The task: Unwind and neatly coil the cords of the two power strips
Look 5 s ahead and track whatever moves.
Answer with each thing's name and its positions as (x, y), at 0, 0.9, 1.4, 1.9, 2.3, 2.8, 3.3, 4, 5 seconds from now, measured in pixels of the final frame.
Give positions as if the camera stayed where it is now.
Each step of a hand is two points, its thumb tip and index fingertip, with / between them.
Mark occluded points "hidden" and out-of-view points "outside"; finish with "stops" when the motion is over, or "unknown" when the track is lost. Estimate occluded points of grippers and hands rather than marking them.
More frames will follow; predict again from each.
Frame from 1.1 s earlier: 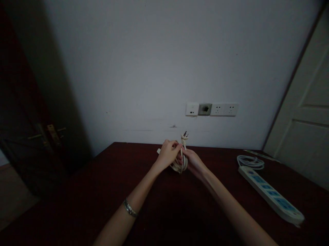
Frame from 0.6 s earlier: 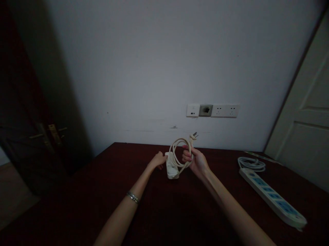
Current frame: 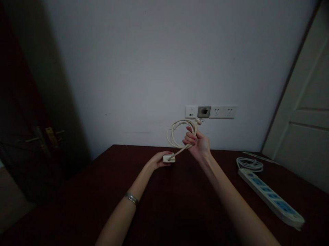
white power strip with cream cord: (169, 159) (176, 189) (173, 198) (172, 207) (172, 213) (177, 218) (165, 182) (168, 180) (169, 180)
left hand: (169, 153)/(171, 152) (172, 185)/(173, 182) (172, 185)/(170, 184) (175, 185)/(178, 186) (194, 183)/(197, 179) (184, 198)/(192, 197) (169, 179)/(171, 177) (168, 174)/(173, 174) (163, 164)/(163, 165)
right hand: (192, 129)/(190, 128) (200, 110)/(199, 107) (196, 114)/(193, 114) (193, 129)/(190, 133) (192, 135)/(188, 140) (203, 137)/(200, 141) (212, 141)/(209, 145) (197, 163)/(195, 171) (197, 168)/(196, 174)

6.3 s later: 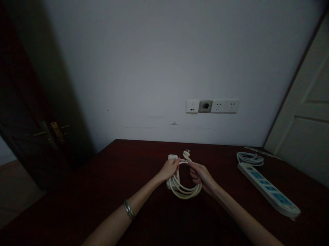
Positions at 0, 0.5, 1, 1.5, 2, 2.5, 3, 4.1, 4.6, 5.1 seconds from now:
left hand: (181, 158)/(180, 167) (175, 156)/(180, 162) (172, 155)/(179, 165) (179, 157)/(182, 161) (184, 162)/(183, 166) (183, 157)/(179, 164) (184, 157)/(178, 164) (183, 158)/(180, 163) (184, 160)/(178, 166) (187, 162)/(182, 168)
right hand: (188, 161)/(191, 168) (193, 159)/(195, 167) (191, 160)/(190, 162) (193, 157)/(194, 166) (188, 161)/(190, 165) (193, 156)/(193, 165) (193, 156)/(193, 166) (194, 156)/(193, 160) (197, 155)/(194, 158) (199, 156)/(196, 156)

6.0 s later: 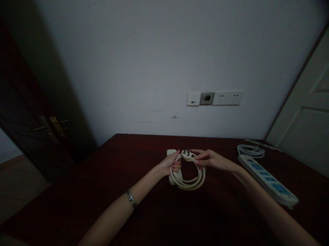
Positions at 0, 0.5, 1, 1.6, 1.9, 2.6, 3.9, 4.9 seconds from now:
left hand: (180, 151)/(179, 160) (181, 152)/(181, 158) (182, 164)/(185, 163) (184, 163)/(187, 161) (184, 159)/(181, 161) (183, 164)/(180, 163) (176, 149)/(178, 158) (168, 163)/(167, 164)

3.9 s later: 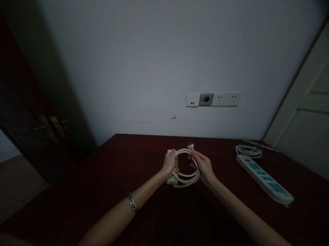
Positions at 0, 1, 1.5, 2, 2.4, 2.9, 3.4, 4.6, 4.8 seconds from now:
left hand: (175, 149)/(177, 157) (168, 163)/(167, 164) (169, 162)/(166, 165) (170, 158)/(166, 160) (167, 158)/(166, 161) (168, 155)/(171, 153) (173, 152)/(167, 156) (170, 146)/(178, 153) (170, 144)/(176, 155)
right hand: (191, 152)/(189, 150) (177, 151)/(174, 148) (173, 155)/(169, 150) (175, 152)/(176, 150) (175, 163)/(176, 159) (173, 166)/(176, 161) (174, 160)/(176, 160) (190, 144)/(191, 145) (185, 146)/(187, 147)

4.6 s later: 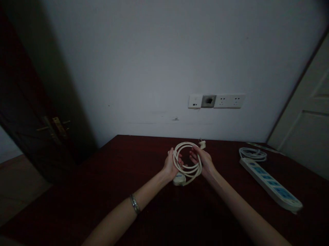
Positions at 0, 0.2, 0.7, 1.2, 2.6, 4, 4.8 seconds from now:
white power strip with cream cord: (179, 170) (176, 170) (175, 170) (176, 169) (174, 169) (174, 168) (210, 170)
left hand: (172, 148)/(181, 155) (172, 146)/(178, 157) (178, 149)/(179, 145) (178, 161)/(183, 156) (181, 152)/(180, 155) (172, 158)/(171, 163) (204, 162)/(205, 161)
right hand: (192, 147)/(194, 148) (188, 148)/(189, 149) (186, 150)/(192, 154) (185, 154)/(190, 153) (187, 144)/(189, 150) (175, 153)/(177, 158) (208, 153)/(206, 152)

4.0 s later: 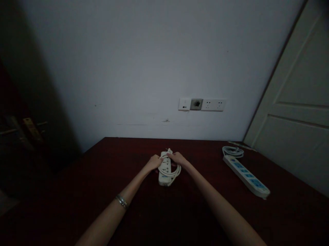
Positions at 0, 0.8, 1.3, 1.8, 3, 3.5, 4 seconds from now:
white power strip with cream cord: (166, 169) (199, 169) (226, 171) (232, 172) (238, 173) stops
left hand: (163, 160)/(163, 165) (193, 161)/(194, 161) (218, 163)/(217, 160) (224, 165)/(225, 160) (230, 165)/(228, 160) (222, 161)/(220, 162) (160, 164)/(162, 162)
right hand: (167, 154)/(168, 159) (197, 153)/(195, 152) (220, 156)/(220, 158) (223, 150)/(223, 151) unknown

